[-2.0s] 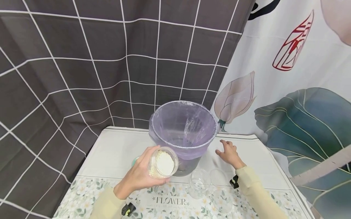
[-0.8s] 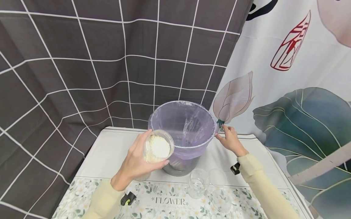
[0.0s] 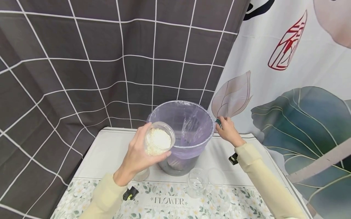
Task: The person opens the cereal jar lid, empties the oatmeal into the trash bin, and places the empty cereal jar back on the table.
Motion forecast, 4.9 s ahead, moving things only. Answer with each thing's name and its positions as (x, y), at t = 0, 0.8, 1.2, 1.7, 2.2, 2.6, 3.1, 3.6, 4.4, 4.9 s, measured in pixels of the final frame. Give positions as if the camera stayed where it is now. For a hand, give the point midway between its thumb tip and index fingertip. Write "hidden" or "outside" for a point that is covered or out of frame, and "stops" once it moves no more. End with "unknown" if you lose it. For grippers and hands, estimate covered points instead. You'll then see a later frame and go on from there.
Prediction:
clear open plastic cereal jar: (159, 139) (162, 133) (163, 130) (163, 127) (163, 125) (163, 125) (165, 124) (165, 123) (165, 120) (165, 119)
left hand: (162, 139) (164, 132) (165, 129) (166, 126) (166, 125) (166, 124) (167, 123) (167, 123) (168, 119) (168, 119)
right hand: (220, 120) (218, 111) (212, 109) (206, 108) (204, 115) (207, 116) stops

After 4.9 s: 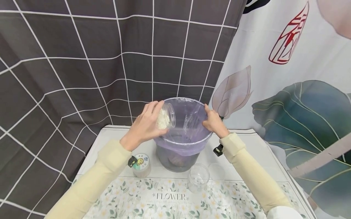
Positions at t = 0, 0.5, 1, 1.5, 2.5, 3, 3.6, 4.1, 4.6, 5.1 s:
clear open plastic cereal jar: (164, 117) (164, 118) (164, 118) (166, 117) (170, 118) (171, 116) stops
left hand: (167, 116) (168, 117) (167, 117) (167, 116) (170, 115) (172, 114) (171, 117) (175, 116) (178, 116) (183, 120)

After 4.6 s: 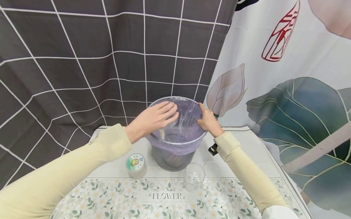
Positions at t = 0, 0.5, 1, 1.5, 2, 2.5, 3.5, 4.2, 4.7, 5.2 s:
left hand: (171, 115) (176, 120) (168, 118) (168, 123) (166, 124) (167, 123) (165, 122) (176, 120) (176, 114) (169, 112)

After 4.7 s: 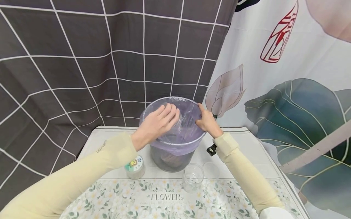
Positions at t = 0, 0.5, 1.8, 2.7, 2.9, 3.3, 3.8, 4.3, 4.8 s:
clear open plastic cereal jar: (167, 117) (167, 117) (164, 118) (164, 119) (165, 120) (166, 123) (166, 132) (166, 143) (168, 149)
left hand: (175, 114) (168, 112) (166, 120) (167, 120) (168, 120) (170, 124) (170, 133) (171, 144) (172, 150)

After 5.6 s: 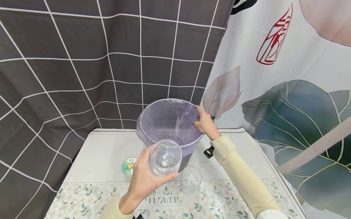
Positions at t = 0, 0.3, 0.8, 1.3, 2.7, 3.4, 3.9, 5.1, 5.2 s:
clear open plastic cereal jar: (166, 158) (167, 162) (167, 167) (168, 171) (168, 179) (168, 182) (169, 183) stops
left hand: (170, 160) (171, 163) (171, 169) (172, 173) (171, 181) (170, 184) (171, 186) stops

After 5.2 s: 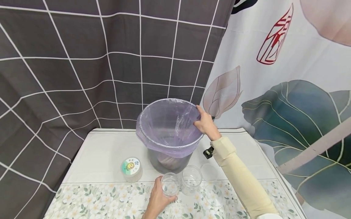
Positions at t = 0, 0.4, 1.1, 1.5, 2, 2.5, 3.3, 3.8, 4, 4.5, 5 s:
oatmeal jar with green and white labeled lid: (132, 169) (132, 169) (132, 169) (132, 169) (132, 169) (132, 169) (132, 169) (152, 177) (168, 182) (177, 179) (179, 177)
left hand: (172, 188) (172, 189) (172, 188) (170, 189) (161, 194) (131, 184) (132, 171) (154, 179) (166, 183) (177, 181) (181, 179)
right hand: (199, 113) (199, 114) (197, 107) (209, 110) (216, 141) (202, 163) (170, 182) (167, 176) (171, 176) (184, 171) (188, 167)

